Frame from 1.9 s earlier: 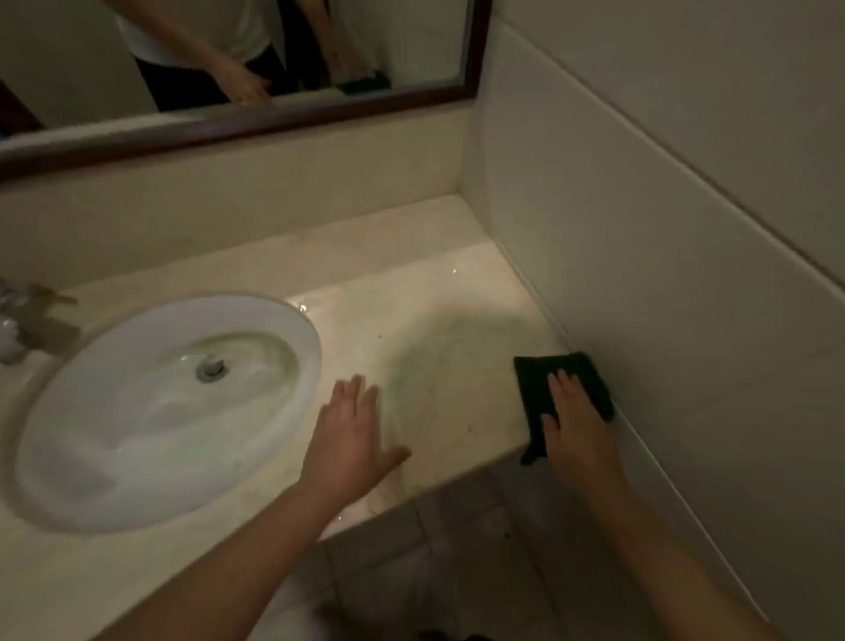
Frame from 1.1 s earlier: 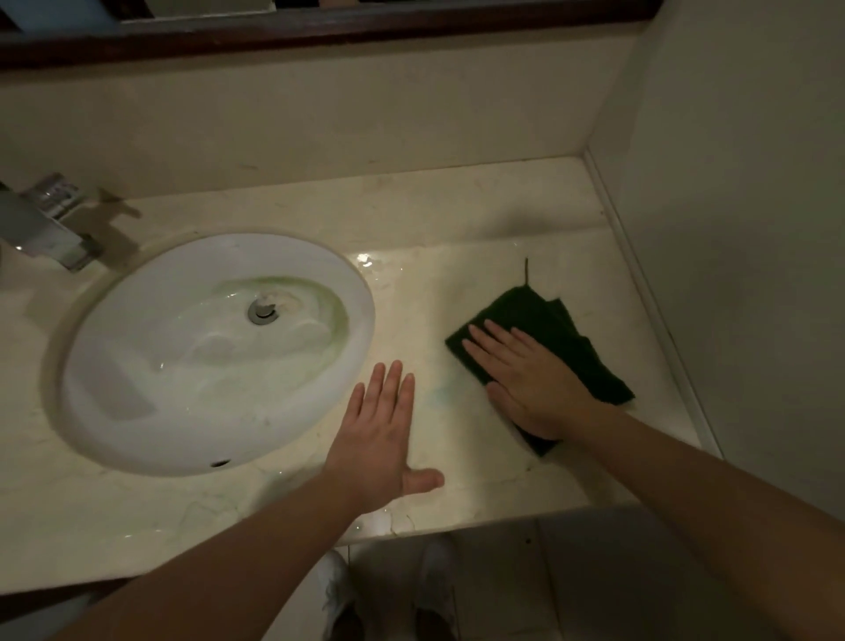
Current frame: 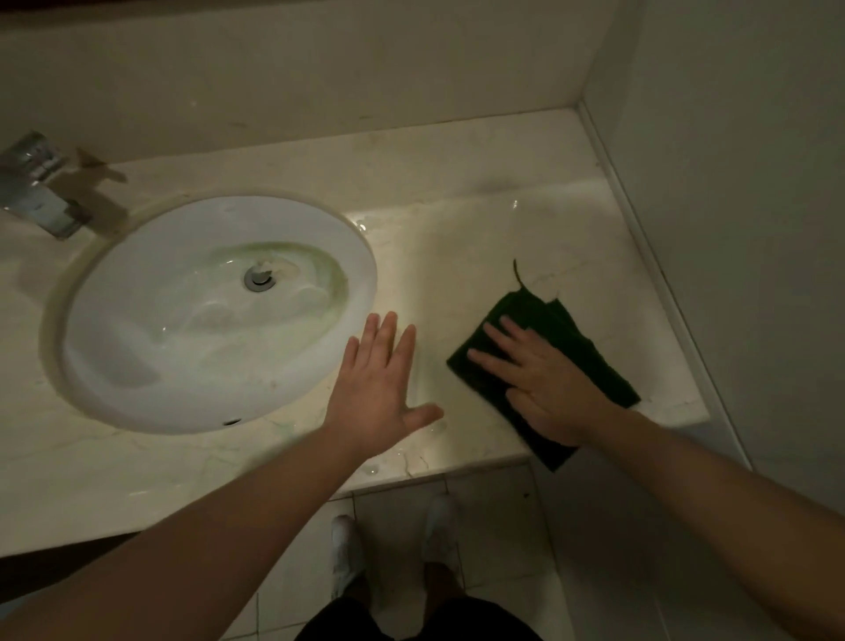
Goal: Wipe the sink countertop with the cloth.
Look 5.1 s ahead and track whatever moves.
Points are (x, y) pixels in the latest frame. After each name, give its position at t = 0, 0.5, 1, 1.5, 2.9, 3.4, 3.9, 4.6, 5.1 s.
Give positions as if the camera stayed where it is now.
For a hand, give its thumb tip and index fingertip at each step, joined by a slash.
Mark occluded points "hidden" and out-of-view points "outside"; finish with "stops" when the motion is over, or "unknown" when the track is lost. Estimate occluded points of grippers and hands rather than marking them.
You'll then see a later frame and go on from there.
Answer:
dark green cloth: (543, 374) (563, 300) (559, 316) (443, 252) (508, 309) (524, 398) (489, 384) (410, 402) (365, 422)
left hand: (441, 406)/(409, 323) (433, 445)/(415, 338) (438, 426)/(414, 327) (435, 421)/(410, 325) (439, 421)/(411, 325) (437, 422)/(411, 324) (418, 394)/(397, 318) (457, 399)/(439, 345) (416, 416)/(388, 361)
right hand: (507, 388)/(475, 347) (518, 289)/(528, 251) (512, 309)/(516, 269) (416, 281)/(388, 256) (476, 334)/(447, 301) (478, 418)/(465, 371) (445, 372)/(449, 325) (544, 372)/(555, 326) (505, 368)/(520, 322)

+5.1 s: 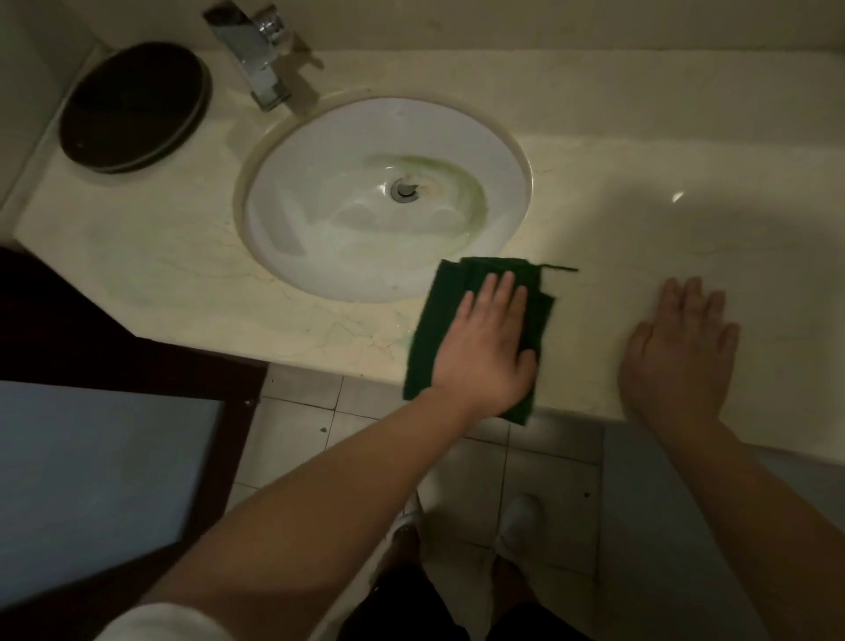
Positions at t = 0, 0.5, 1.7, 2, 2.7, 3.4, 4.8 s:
dark green cloth: (478, 337) (489, 329) (359, 334) (499, 322) (530, 310) (539, 329) (368, 266)
left hand: (531, 347)/(518, 286) (533, 332)/(527, 278) (395, 323)/(370, 281) (548, 315)/(515, 265) (588, 317)/(561, 262) (572, 353)/(563, 292) (70, 276)/(75, 246)
right hand: (644, 331)/(678, 289) (570, 319)/(610, 283) (598, 329)/(628, 283) (693, 349)/(735, 310) (687, 349)/(731, 304) (704, 356)/(732, 310) (388, 265)/(379, 273)

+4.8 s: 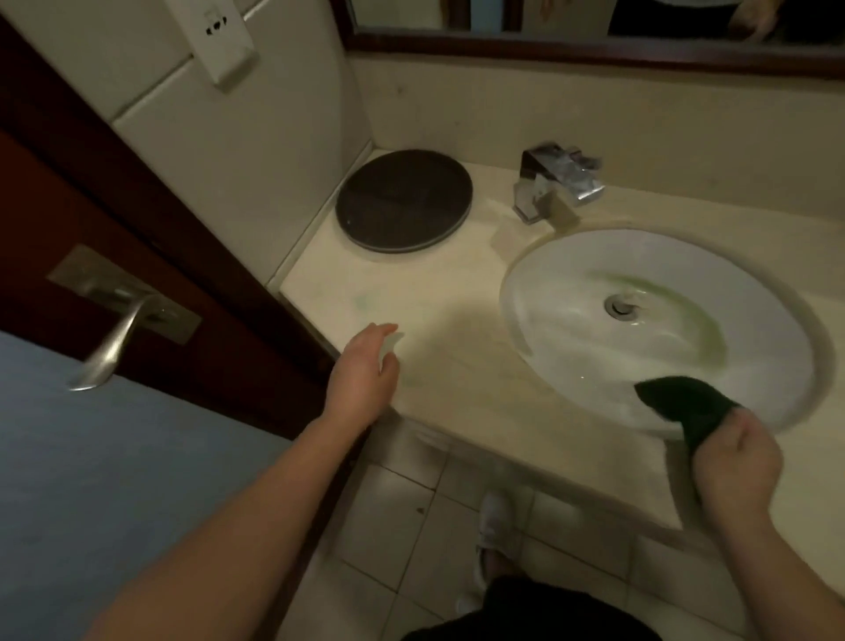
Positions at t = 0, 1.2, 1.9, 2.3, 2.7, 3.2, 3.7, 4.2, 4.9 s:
dark green cloth: (689, 407) (447, 349) (473, 376) (521, 409) (635, 462) (570, 438) (629, 461) (494, 377) (400, 355)
left hand: (389, 354)/(393, 327) (386, 318)/(385, 284) (388, 321)/(387, 286) (473, 347)/(468, 308) (476, 358)/(466, 316) (477, 357)/(466, 314) (475, 355)/(463, 313) (517, 374)/(524, 338) (414, 381)/(428, 341)
right hand: (733, 417)/(699, 416) (405, 338)/(428, 304) (441, 353)/(470, 325) (504, 359)/(549, 349) (605, 409)/(642, 386) (538, 399)/(584, 374) (590, 409)/(652, 406) (542, 390)/(566, 356) (460, 359)/(488, 336)

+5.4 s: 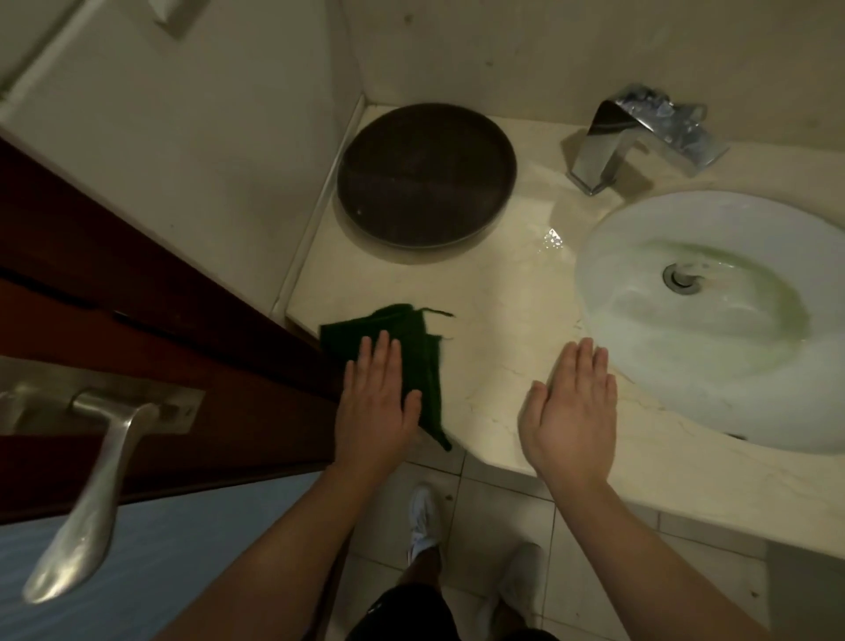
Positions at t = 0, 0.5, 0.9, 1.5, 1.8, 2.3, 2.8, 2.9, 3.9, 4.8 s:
dark green cloth: (387, 363) (373, 311) (443, 365) (567, 324) (455, 376) (475, 369) (740, 487) (750, 489) (671, 454) (777, 431)
left hand: (412, 388)/(391, 341) (409, 302)/(371, 274) (473, 374)/(452, 321) (617, 337)/(595, 293) (486, 386)/(463, 333) (514, 378)/(476, 331) (815, 496)/(780, 425) (808, 488)/(788, 429) (751, 524)/(743, 439) (800, 387)/(802, 377)
right hand: (545, 386)/(578, 349) (548, 388)/(580, 350) (624, 401)/(650, 362) (631, 400)/(652, 362) (632, 403)/(650, 366) (628, 411)/(638, 378) outside outside outside outside

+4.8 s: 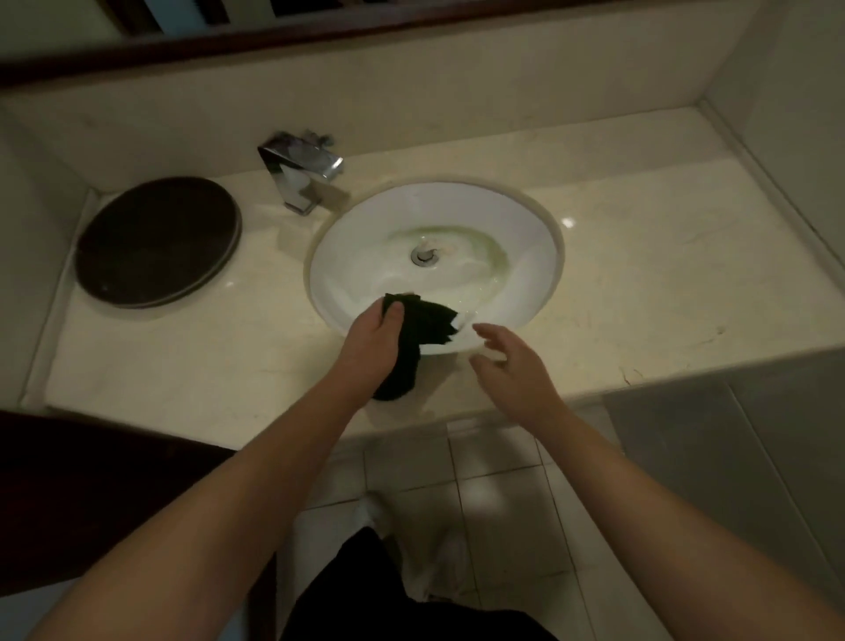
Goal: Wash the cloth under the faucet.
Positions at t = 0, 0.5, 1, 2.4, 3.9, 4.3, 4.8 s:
dark green cloth: (411, 337) (360, 260) (365, 225) (361, 228) (366, 219) (367, 247) (365, 219)
left hand: (400, 302)/(416, 296) (335, 209)/(353, 210) (353, 193)/(357, 195) (355, 224)/(347, 210) (347, 189)/(349, 201) (354, 209)/(352, 213) (332, 193)/(337, 195)
right hand: (474, 356)/(474, 328) (368, 263)/(364, 257) (397, 191)/(378, 216) (344, 136)/(347, 133) (349, 187)/(340, 204) (354, 207)/(345, 215) (368, 179)/(367, 204)

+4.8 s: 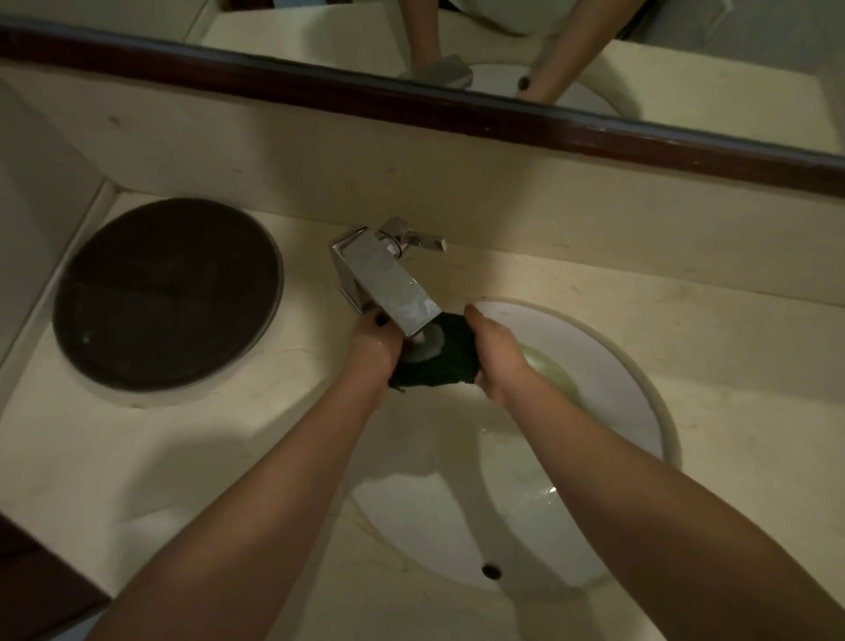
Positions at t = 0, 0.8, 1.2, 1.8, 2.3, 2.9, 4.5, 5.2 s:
dark green cloth: (437, 353) (431, 372) (422, 366) (423, 394) (435, 363) (433, 373) (434, 359) (431, 349)
left hand: (406, 309)/(411, 310) (421, 348)/(438, 352) (408, 321)/(415, 312) (429, 319)/(424, 336) (408, 318)/(418, 310) (424, 320)/(423, 332) (416, 330)/(430, 337) (435, 320)/(431, 314)
right hand: (458, 303)/(444, 322) (452, 364)/(445, 342) (432, 318)/(418, 335) (426, 330)/(413, 345) (450, 320)/(432, 342) (448, 326)/(433, 357) (456, 297)/(436, 315) (432, 318)/(415, 331)

